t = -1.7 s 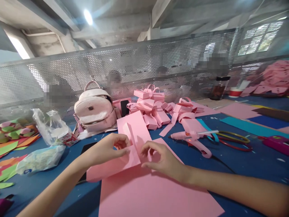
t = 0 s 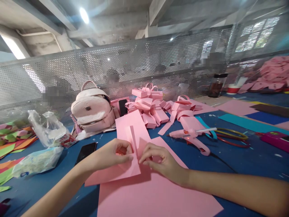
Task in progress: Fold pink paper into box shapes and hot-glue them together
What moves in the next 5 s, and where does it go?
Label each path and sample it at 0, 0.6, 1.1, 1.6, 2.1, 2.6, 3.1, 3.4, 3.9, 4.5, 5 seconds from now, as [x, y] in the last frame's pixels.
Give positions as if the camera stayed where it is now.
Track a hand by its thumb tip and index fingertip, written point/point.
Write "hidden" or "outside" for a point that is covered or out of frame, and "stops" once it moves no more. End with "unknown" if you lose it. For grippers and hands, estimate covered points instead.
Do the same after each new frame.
partly folded pink paper box: [131, 165] [130, 163] [130, 161] [130, 160] [129, 159] [128, 157] [127, 156] [120, 152] [131, 166] [132, 150] [132, 150]
left hand: [134, 157]/[128, 161] [135, 154]/[128, 158] [137, 152]/[126, 155] [137, 152]/[127, 155] [135, 151]/[126, 154] [133, 150]/[125, 153] [133, 147]/[125, 152] [122, 145]/[118, 150] [130, 160]/[131, 168] [130, 155]/[133, 165] [125, 141]/[133, 145]
right hand: [142, 162]/[140, 164] [142, 159]/[140, 162] [143, 160]/[139, 163] [143, 161]/[138, 163] [143, 160]/[138, 161] [142, 162]/[138, 163] [143, 159]/[140, 163] [144, 150]/[143, 153] [139, 161]/[140, 164] [138, 165]/[137, 169] [141, 162]/[140, 164]

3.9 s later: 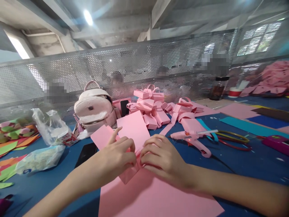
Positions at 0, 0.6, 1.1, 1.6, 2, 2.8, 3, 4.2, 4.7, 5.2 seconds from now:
partly folded pink paper box: [134, 165] [134, 150] [135, 149] [136, 149] [138, 149] [134, 154] stops
left hand: [133, 159]/[133, 167] [133, 154]/[136, 164] [129, 140]/[136, 144] [132, 143]/[137, 147] [139, 167]/[138, 146] [124, 169]/[129, 173] [123, 169]/[129, 174] stops
right hand: [142, 161]/[142, 163] [141, 165]/[139, 168] [143, 161]/[143, 164] [143, 160]/[143, 164] [145, 157]/[144, 159] [143, 171]/[142, 174] stops

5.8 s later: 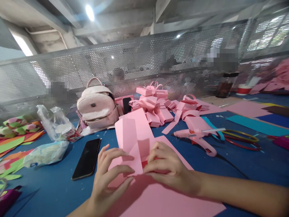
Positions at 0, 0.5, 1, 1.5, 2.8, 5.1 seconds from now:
partly folded pink paper box: [135, 151] [133, 152] [135, 154] [135, 157] [136, 158] [143, 175]
left hand: [127, 169]/[132, 172] [131, 167]/[117, 139] [130, 170]/[124, 143] [132, 174]/[125, 144] [128, 177]/[125, 145] [128, 171]/[138, 151]
right hand: [145, 170]/[144, 174] [145, 174]/[140, 175] [146, 190]/[133, 181] outside/[126, 182] [152, 214]/[127, 183] outside/[131, 196]

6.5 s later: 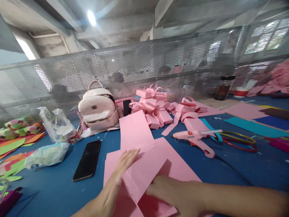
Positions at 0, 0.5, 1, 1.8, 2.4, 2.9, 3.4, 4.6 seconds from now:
partly folded pink paper box: [143, 175] [143, 175] [143, 174] [143, 174] [143, 174] [142, 173] [141, 172] [141, 168]
left hand: [127, 169]/[137, 153] [129, 168]/[137, 152] [129, 167]/[137, 152] [129, 182]/[136, 153] [129, 188]/[135, 154] [129, 185]/[136, 153] [127, 186]/[133, 155] unknown
right hand: outside/[131, 200] outside/[131, 201] outside/[131, 201] outside/[130, 202] outside/[132, 202] outside/[130, 198] outside/[132, 200] [149, 209]/[133, 199]

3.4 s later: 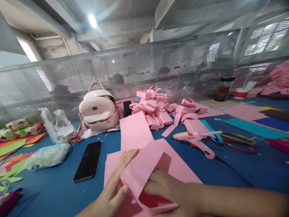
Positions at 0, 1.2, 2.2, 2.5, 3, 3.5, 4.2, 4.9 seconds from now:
partly folded pink paper box: [142, 172] [141, 169] [132, 144] [134, 145] [137, 158] [136, 158] [137, 155] [142, 169]
right hand: outside/[133, 200] [149, 209]/[133, 199] [152, 159]/[138, 159] [146, 157]/[144, 158] [148, 156]/[146, 151] [148, 150]/[141, 147] [147, 147]/[143, 145] [149, 148]/[144, 142]

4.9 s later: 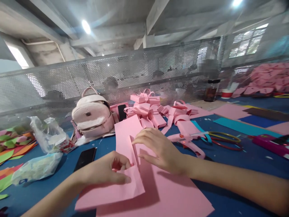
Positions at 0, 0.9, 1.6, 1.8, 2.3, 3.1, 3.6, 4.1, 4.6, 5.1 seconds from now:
partly folded pink paper box: [132, 175] [137, 157] [137, 172] [136, 174] [136, 173] [134, 171] [134, 170] [135, 172] [134, 172] [134, 174]
left hand: [130, 177]/[124, 178] [133, 157]/[129, 167] [132, 172]/[134, 179] [132, 171]/[131, 185] [133, 167]/[133, 178] [131, 164]/[134, 178] [130, 163]/[131, 178] [132, 167]/[129, 184] [134, 164]/[124, 186] [132, 164]/[122, 187]
right hand: [138, 153]/[134, 147] [147, 169]/[137, 147] [150, 180]/[134, 163] [149, 181]/[134, 167] [150, 179]/[134, 167] [152, 177]/[137, 169] [150, 174]/[135, 165] [149, 174]/[132, 165] [146, 178]/[131, 172] [142, 176]/[128, 172]

